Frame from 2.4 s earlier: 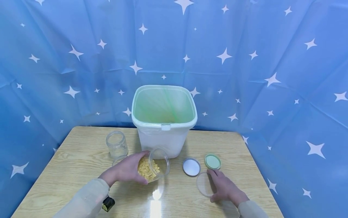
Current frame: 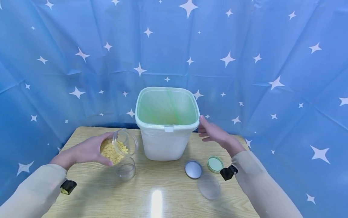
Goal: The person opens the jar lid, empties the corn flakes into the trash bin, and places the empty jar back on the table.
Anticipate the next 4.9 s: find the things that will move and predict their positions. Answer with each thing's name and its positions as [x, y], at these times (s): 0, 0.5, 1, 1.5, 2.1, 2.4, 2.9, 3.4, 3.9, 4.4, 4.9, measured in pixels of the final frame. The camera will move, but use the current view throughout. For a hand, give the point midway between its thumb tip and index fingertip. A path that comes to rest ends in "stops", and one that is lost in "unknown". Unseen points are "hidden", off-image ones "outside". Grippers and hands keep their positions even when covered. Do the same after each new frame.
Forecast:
large clear plastic jar: [118, 148] [112, 137] [111, 125] [115, 109] [128, 97] [135, 96] [139, 95] [140, 93] [141, 94] stops
left hand: [120, 149] [113, 137] [110, 126] [115, 111] [129, 98] [135, 96] [139, 92] stops

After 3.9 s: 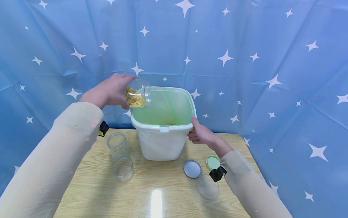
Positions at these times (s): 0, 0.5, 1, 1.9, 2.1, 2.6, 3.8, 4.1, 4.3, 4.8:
large clear plastic jar: [138, 94] [138, 95] [138, 96] [140, 96] [141, 96] [142, 97] [145, 99] stops

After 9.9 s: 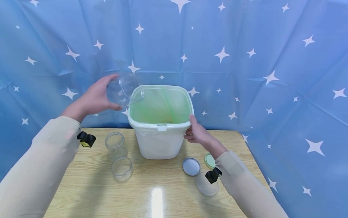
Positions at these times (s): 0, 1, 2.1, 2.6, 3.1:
large clear plastic jar: [125, 90] [94, 108] [84, 146] [88, 154] hidden
left hand: [125, 91] [97, 111] [84, 149] [89, 158] unknown

